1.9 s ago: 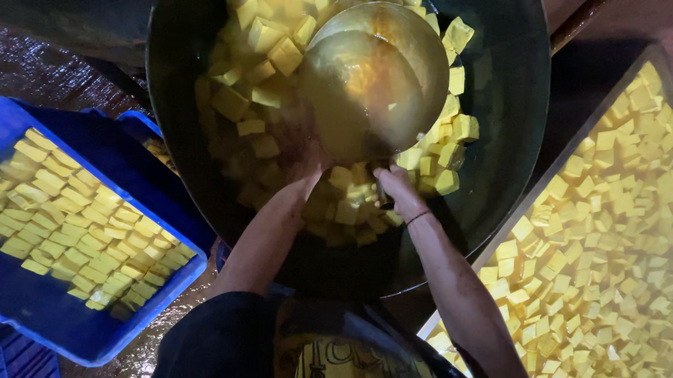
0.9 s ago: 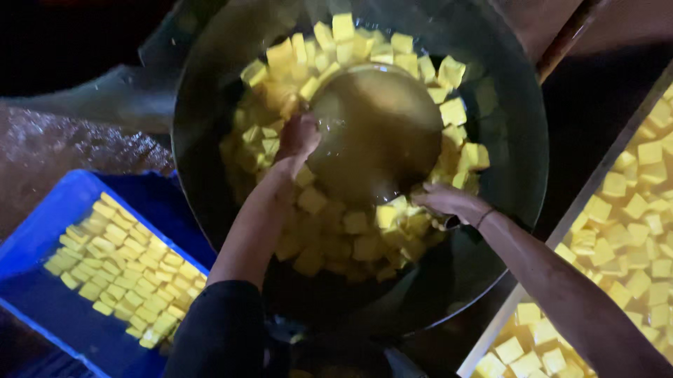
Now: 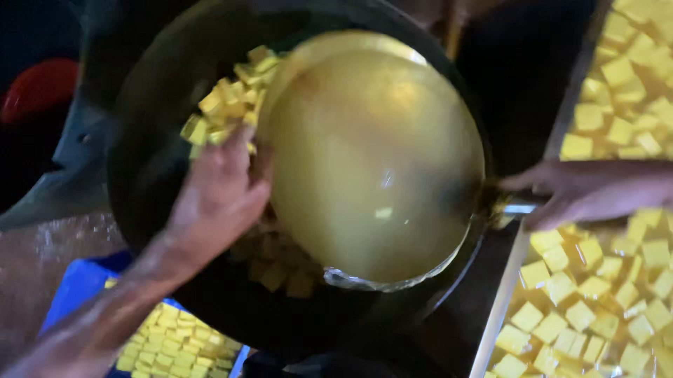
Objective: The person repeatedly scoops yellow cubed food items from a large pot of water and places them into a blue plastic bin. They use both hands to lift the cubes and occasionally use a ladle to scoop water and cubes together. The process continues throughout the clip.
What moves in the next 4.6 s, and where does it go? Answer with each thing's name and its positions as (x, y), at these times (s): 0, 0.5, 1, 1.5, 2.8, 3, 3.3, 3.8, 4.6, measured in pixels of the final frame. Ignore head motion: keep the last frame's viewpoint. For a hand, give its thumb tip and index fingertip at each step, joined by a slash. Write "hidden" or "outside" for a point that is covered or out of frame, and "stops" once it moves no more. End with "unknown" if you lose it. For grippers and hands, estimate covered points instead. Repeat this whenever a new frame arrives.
large metal ladle: (373, 161) (596, 34) (544, 92) (529, 105) (548, 105) stops
stack of yellow tofu cubes: hidden hidden hidden hidden (322, 163) (312, 158) (311, 160) (240, 147) (115, 287)
left hand: (274, 147)/(268, 141) (479, 44)/outside (302, 179)/(289, 137) (289, 235)/(288, 209) (324, 170)/(325, 152) (319, 160)/(313, 139) (301, 142)/(313, 137) (217, 146)/(224, 129) (90, 302)/(90, 266)
right hand: (526, 231)/(508, 199) (625, 125)/(653, 88) (574, 131)/(595, 102) (518, 131)/(534, 114) (327, 125)/(320, 108) (337, 153)/(337, 134) (303, 161)/(311, 148) (340, 174)/(333, 155) (239, 243)/(229, 227)

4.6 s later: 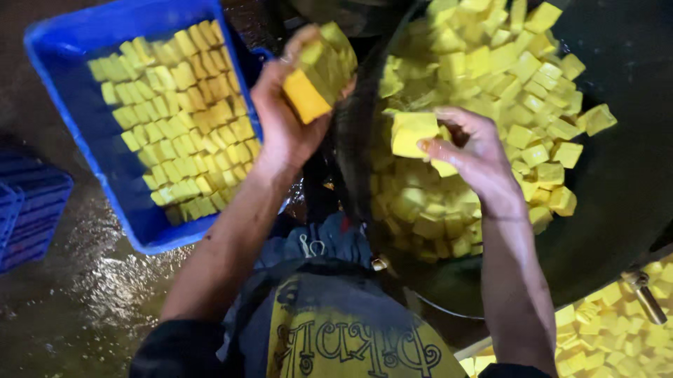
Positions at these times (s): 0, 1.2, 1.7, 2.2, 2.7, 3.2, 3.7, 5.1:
stack of yellow tofu cubes: (319, 73) (247, 190) hidden hidden hidden hidden hidden hidden
stack of yellow tofu cubes: hidden hidden hidden hidden hidden (480, 113) (471, 85) (289, 151)
left hand: (293, 63)/(317, 30) (240, 172)/(246, 195) (424, 154)/(452, 144) (403, 164)/(414, 154) (459, 96)/(471, 75) (489, 83)/(498, 86) (459, 54)/(484, 59) (278, 130)/(295, 110)
right hand: (427, 148)/(424, 126) (223, 200)/(248, 173) (458, 184)/(471, 166) (444, 173)/(438, 159) (492, 87)/(517, 82) (490, 121)/(494, 119) (470, 134)/(470, 125) (284, 172)/(284, 142)

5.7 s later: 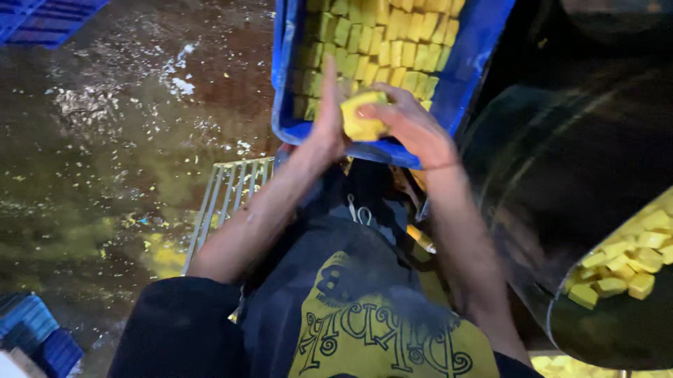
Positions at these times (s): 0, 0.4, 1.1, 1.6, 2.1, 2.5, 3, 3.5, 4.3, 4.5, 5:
stack of yellow tofu cubes: (364, 113) (334, 109) hidden hidden hidden hidden hidden hidden hidden hidden hidden
stack of yellow tofu cubes: hidden hidden hidden (584, 181) (634, 168) (669, 194) outside outside (672, 140) (566, 127) (411, 78)
left hand: (326, 61)/(366, 69) (331, 89)/(334, 75) (560, 212)/(577, 214) (562, 179)/(549, 170) (606, 163)/(613, 150) (659, 171)/(654, 163) outside outside (600, 90)/(621, 79) (516, 104)/(538, 95) (364, 35)/(394, 51)
right hand: (365, 109)/(361, 95) (316, 104)/(321, 99) (550, 231)/(558, 228) (594, 196)/(599, 190) (620, 167)/(635, 160) (638, 186)/(645, 174) (612, 182)/(620, 177) (609, 144)/(627, 137) (628, 184)/(656, 152) (564, 158)/(599, 112) (400, 81)/(410, 74)

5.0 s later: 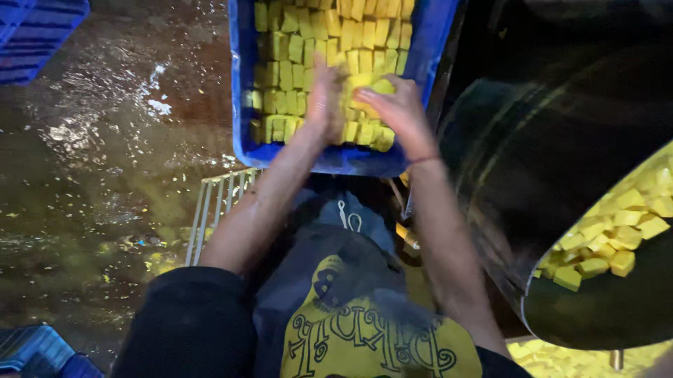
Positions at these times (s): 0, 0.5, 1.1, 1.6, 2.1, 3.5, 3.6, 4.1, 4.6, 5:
stack of yellow tofu cubes: (364, 92) (375, 124) hidden hidden hidden hidden hidden hidden hidden hidden
stack of yellow tofu cubes: hidden hidden hidden (513, 173) (601, 177) outside (642, 89) (467, 135) (315, 91) (297, 104)
left hand: (316, 51)/(352, 60) (354, 94)/(346, 82) (504, 210)/(512, 212) (510, 186)/(512, 183) (605, 173)/(607, 161) outside (643, 58)/(665, 38) (455, 95)/(482, 91) (313, 119)/(302, 103) (298, 139)/(279, 115)
right hand: (355, 95)/(368, 84) (379, 136)/(391, 112) (499, 193)/(498, 188) (570, 160)/(576, 159) (613, 192)/(615, 180) (613, 165)/(617, 142) (645, 191)/(655, 160) (468, 158)/(519, 96) (315, 87)/(324, 75) (307, 97)/(314, 85)

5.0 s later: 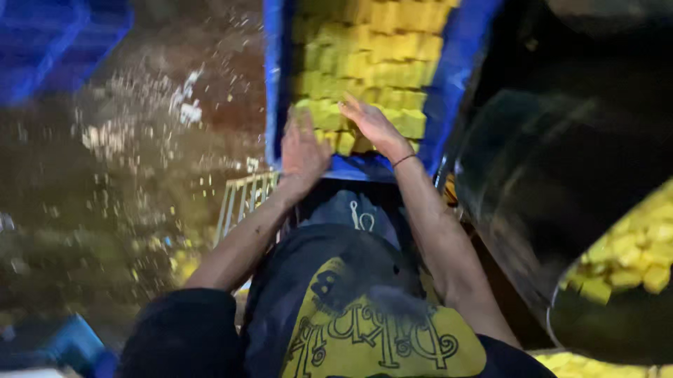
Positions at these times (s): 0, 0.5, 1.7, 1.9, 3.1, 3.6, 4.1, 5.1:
stack of yellow tofu cubes: hidden hidden (559, 172) (598, 164) outside outside (573, 129) (390, 93)
left hand: (325, 147)/(308, 124) (576, 174)/(611, 153) (560, 181)/(572, 167) (617, 171)/(623, 157) outside outside (551, 100)/(574, 81) (382, 72)/(382, 65)
right hand: (337, 108)/(343, 96) (618, 257)/(637, 244) (617, 160)/(637, 158) (624, 175)/(632, 170) (574, 168)/(586, 156) (567, 168)/(574, 149) (599, 164)/(617, 136) (372, 92)/(395, 69)

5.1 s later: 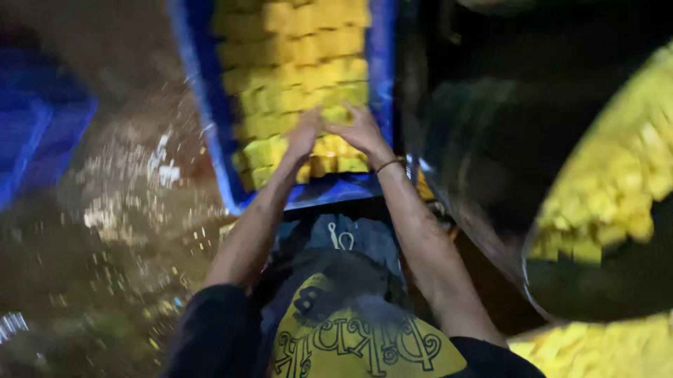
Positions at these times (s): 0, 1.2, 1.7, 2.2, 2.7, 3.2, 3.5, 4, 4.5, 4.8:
stack of yellow tofu cubes: hidden hidden (545, 122) (584, 139) (631, 60) outside (566, 1) (450, 100) (334, 108) (274, 113)
left hand: (321, 100)/(323, 93) (537, 146)/(541, 125) (550, 130)/(558, 111) (590, 120)/(598, 114) (638, 33)/(654, 20) outside outside (432, 57)/(448, 56) (286, 94)/(324, 85) (300, 166)/(277, 146)
right hand: (313, 123)/(330, 96) (570, 139)/(570, 137) (588, 135)/(594, 121) (604, 138)/(610, 130) (553, 138)/(571, 122) (525, 88)/(537, 73) (565, 75)/(561, 64) (468, 119)/(477, 75) (323, 114)/(313, 104) (253, 130)/(277, 101)

